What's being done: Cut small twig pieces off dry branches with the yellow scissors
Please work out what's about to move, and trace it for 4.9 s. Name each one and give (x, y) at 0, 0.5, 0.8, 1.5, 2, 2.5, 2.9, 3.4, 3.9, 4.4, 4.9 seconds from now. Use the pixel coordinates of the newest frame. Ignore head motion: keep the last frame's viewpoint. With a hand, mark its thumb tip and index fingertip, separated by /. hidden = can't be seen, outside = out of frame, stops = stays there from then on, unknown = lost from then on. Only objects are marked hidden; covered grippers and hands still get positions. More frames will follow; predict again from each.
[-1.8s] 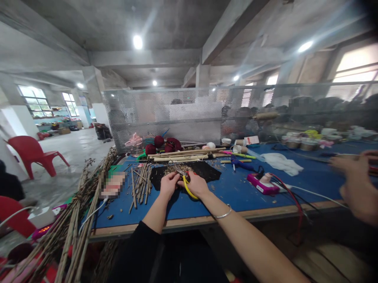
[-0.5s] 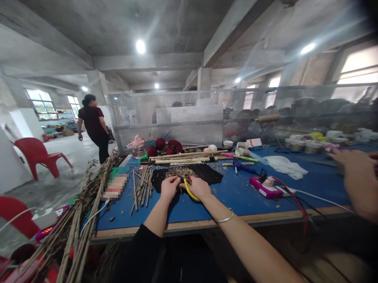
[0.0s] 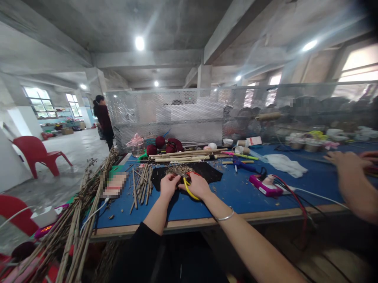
yellow-handled scissors: (186, 184) (187, 184) (187, 184) (187, 184) (189, 181) (198, 175) (193, 177) (187, 183) stops
right hand: (181, 185)/(189, 179) (181, 184)/(189, 179) (180, 183)/(189, 179) (181, 183)/(189, 182) (184, 179)/(191, 181) (192, 170)/(196, 178) (188, 174)/(193, 178) (182, 183)/(190, 177) stops

